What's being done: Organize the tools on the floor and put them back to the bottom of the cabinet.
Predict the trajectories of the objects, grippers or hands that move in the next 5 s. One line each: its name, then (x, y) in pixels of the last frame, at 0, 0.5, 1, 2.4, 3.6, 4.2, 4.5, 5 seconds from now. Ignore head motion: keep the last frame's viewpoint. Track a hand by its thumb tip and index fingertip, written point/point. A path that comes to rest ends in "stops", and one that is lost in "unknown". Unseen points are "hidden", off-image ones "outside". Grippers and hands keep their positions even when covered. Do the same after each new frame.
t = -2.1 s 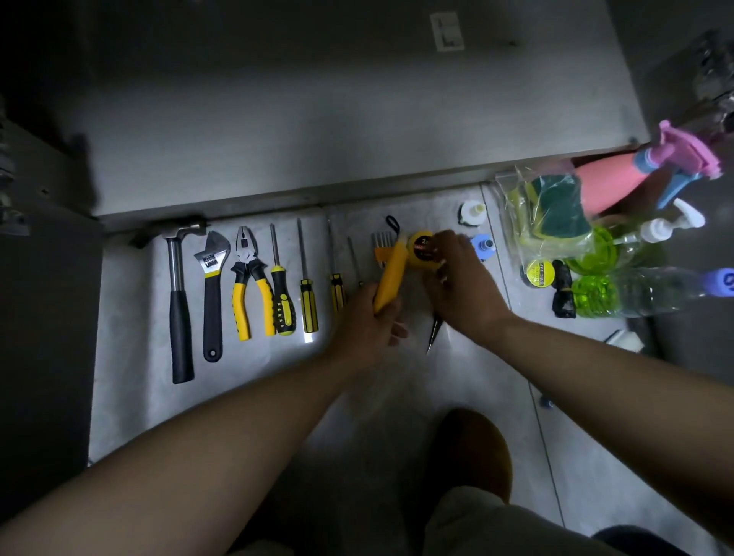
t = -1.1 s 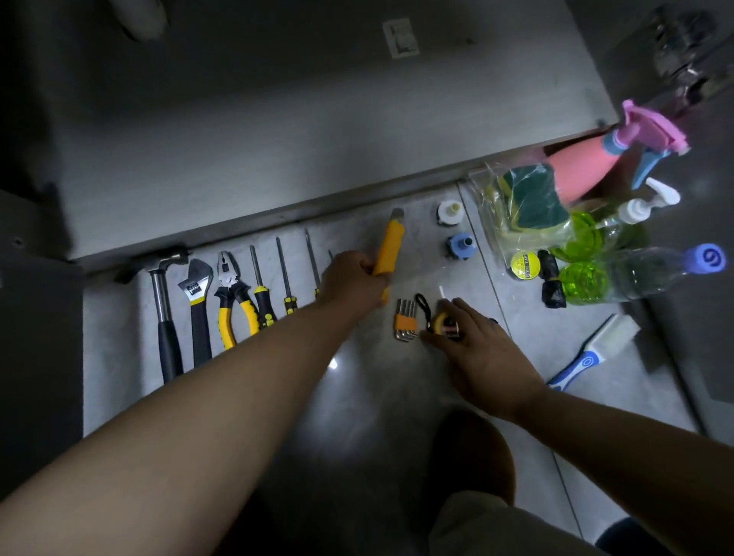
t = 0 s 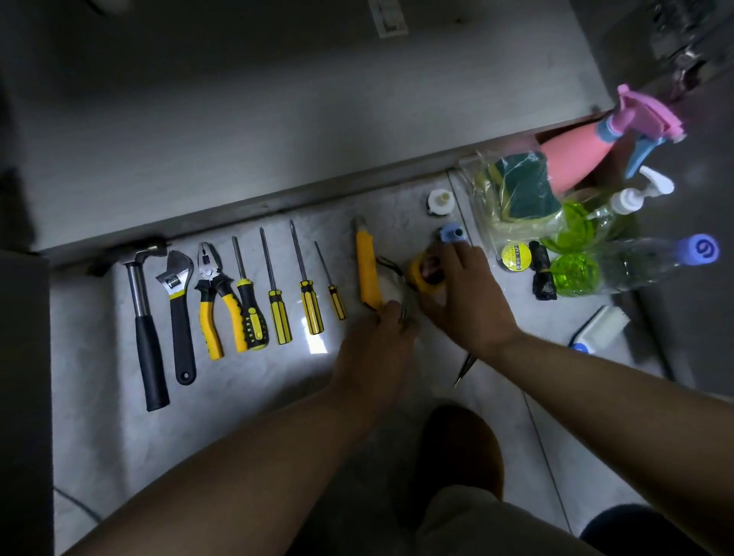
claw hammer with black handle: (146, 324) (146, 324) (146, 324) (146, 324) (142, 322) (163, 323) (162, 324) (228, 330)
yellow tape measure: (428, 272) (397, 221) stops
hex key set in orange holder: (402, 322) (408, 325) (399, 313) (396, 274) stops
black voltage tester pen: (468, 363) (468, 363) (468, 363) (436, 286) (434, 271) stops
left hand: (401, 339)/(408, 316) (393, 331)/(401, 305) (357, 305)/(366, 271) (359, 308)/(366, 270) (144, 370)/(122, 345) (175, 367)/(160, 362) (169, 366)/(169, 357) (227, 387)/(240, 365)
right hand: (421, 300)/(432, 262) (402, 252)/(405, 222) (402, 333)/(392, 299) (432, 301)/(445, 299) (228, 351)/(244, 351) (211, 355)/(235, 350) (213, 356)/(238, 357) (190, 342)/(210, 341)

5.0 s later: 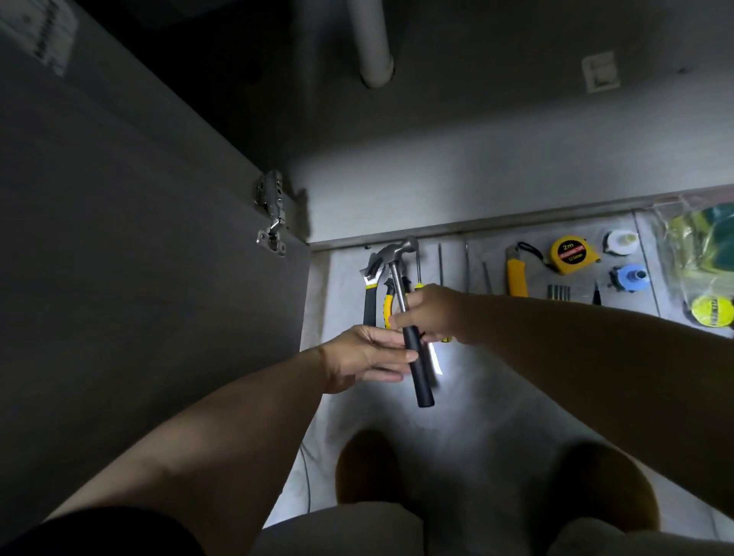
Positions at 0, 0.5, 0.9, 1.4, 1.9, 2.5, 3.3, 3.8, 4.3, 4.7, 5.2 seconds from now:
claw hammer with black handle: (408, 321) (412, 318) (417, 331) (465, 278) (387, 176) (344, 161) (309, 168) (312, 157) stops
adjustable wrench: (370, 299) (371, 302) (362, 319) (391, 267) (489, 283) (655, 191) (439, 201) (439, 209) (437, 211) (417, 179) (387, 170)
left hand: (413, 362)/(420, 349) (374, 324)/(357, 318) (366, 338)/(366, 345) (399, 273)/(425, 295) (496, 377)/(595, 391) (330, 215)/(304, 190) (322, 194)/(315, 185) (321, 189)/(298, 154) (313, 215)/(310, 164) (401, 169)/(429, 194) (382, 182)/(385, 167)
right hand: (390, 323)/(401, 326) (398, 316)/(404, 320) (396, 328)/(406, 335) (440, 267)/(459, 273) (547, 333)/(431, 304) (632, 175)/(631, 190) (431, 202)/(422, 200) (426, 211)/(416, 207) (427, 219)/(417, 211) (410, 193)/(392, 172) (411, 192)/(395, 174)

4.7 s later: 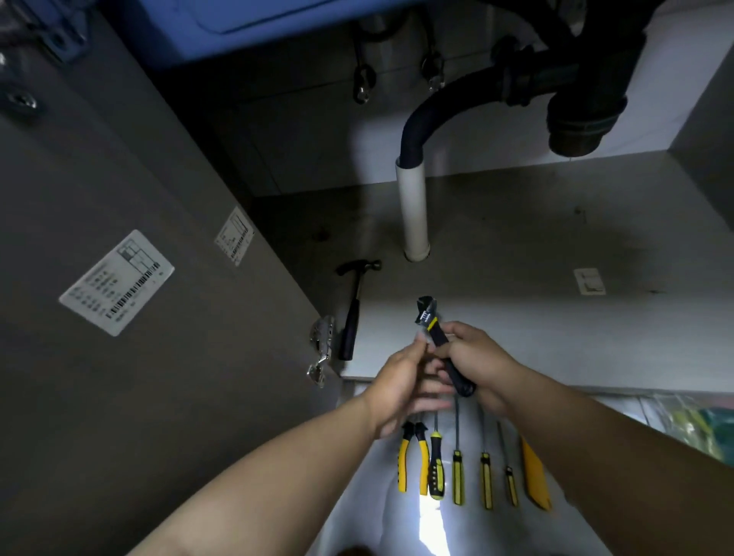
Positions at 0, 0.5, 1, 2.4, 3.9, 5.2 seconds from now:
adjustable wrench: (443, 345) (419, 333) (381, 315) stops
yellow-handled pliers: (414, 444) (414, 444) (414, 444) (416, 436) (427, 337) (409, 315)
screwdriver with thick black and yellow grip: (437, 449) (437, 449) (437, 449) (437, 449) (470, 340) (434, 318)
left hand: (431, 336)/(451, 358) (413, 338)/(417, 328) (383, 328)/(385, 312) (442, 462)/(405, 436) (441, 352)/(420, 337) (416, 348)/(404, 345)
right hand: (437, 356)/(423, 337) (437, 355)/(425, 337) (453, 361)/(443, 358) (488, 442)/(478, 434) (465, 373)/(480, 379) (428, 339)/(444, 341)

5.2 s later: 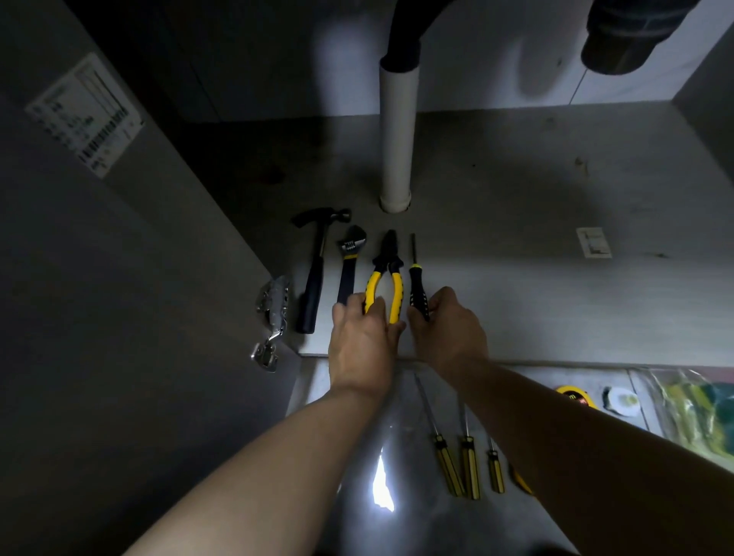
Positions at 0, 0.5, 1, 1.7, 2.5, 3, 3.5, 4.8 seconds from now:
yellow-handled pliers: (387, 277) (387, 277) (387, 277) (374, 279) (369, 278) stops
medium yellow striped screwdriver: (438, 436) (438, 436) (438, 436) (438, 436) (438, 436) (438, 436) (430, 436) (442, 276)
longer yellow striped screwdriver: (467, 437) (467, 437) (467, 437) (467, 437) (467, 437) (467, 437) (466, 436) (467, 279)
left hand: (397, 318)/(380, 315) (344, 322)/(357, 297) (342, 321)/(351, 284) (386, 319)/(394, 289) (380, 325)/(387, 291) (420, 405)/(420, 394) (429, 481)/(439, 453) (445, 313)/(454, 301)
right hand: (411, 307)/(429, 310) (412, 307)/(428, 309) (411, 308)/(428, 311) (411, 303)/(426, 308) (404, 303)/(420, 310) (453, 389)/(461, 399) (465, 477)/(474, 472) (464, 305)/(479, 310)

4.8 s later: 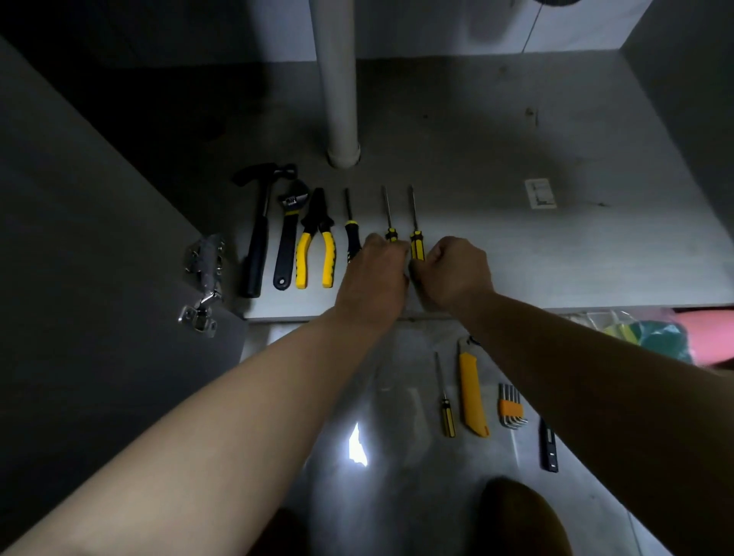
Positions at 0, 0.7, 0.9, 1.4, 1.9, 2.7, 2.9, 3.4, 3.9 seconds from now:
medium yellow striped screwdriver: (391, 230) (389, 233) (374, 231) (370, 231) (376, 232) (376, 232) (384, 230) stops
longer yellow striped screwdriver: (416, 233) (416, 231) (416, 231) (416, 232) (408, 227) (400, 227) stops
small yellow striped screwdriver: (444, 397) (444, 397) (444, 397) (444, 397) (444, 397) (444, 397) (444, 397) (443, 397) (432, 368)
yellow utility knife: (471, 389) (471, 389) (471, 389) (471, 389) (471, 389) (471, 389) (471, 389) (488, 395) (493, 379)
left hand: (394, 269)/(404, 256) (360, 277)/(366, 245) (358, 280)/(363, 242) (377, 280)/(379, 235) (379, 275)/(385, 247) (377, 279)/(386, 240) (411, 310)/(417, 299) (442, 436)/(453, 409) (425, 412)/(433, 383)
right hand: (414, 260)/(429, 264) (389, 280)/(385, 249) (382, 272)/(373, 246) (420, 289)/(419, 246) (415, 275)/(406, 237) (421, 290)/(418, 250) (465, 329)/(455, 318) (463, 427)/(454, 381) (459, 433)/(451, 380)

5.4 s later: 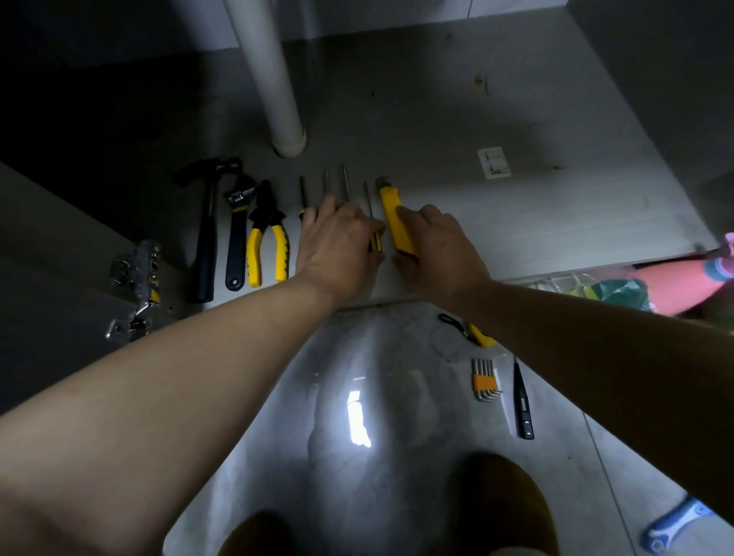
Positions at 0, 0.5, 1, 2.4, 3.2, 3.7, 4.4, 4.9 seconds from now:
yellow tape measure: (482, 335) (482, 335) (482, 335) (458, 270) (433, 155) stops
hex key set in orange holder: (485, 381) (485, 381) (475, 393) (386, 351) (346, 237) (373, 195) (367, 176) (362, 163)
left hand: (385, 246)/(383, 217) (437, 308)/(436, 295) (442, 410)/(435, 385) (390, 354)/(394, 340) (340, 245)/(344, 229) (346, 243)/(343, 251) unknown
right hand: (399, 251)/(403, 203) (485, 334)/(485, 339) (475, 409)/(469, 363) (455, 303)/(449, 247) (431, 168)/(444, 148) (396, 193)/(387, 200) unknown

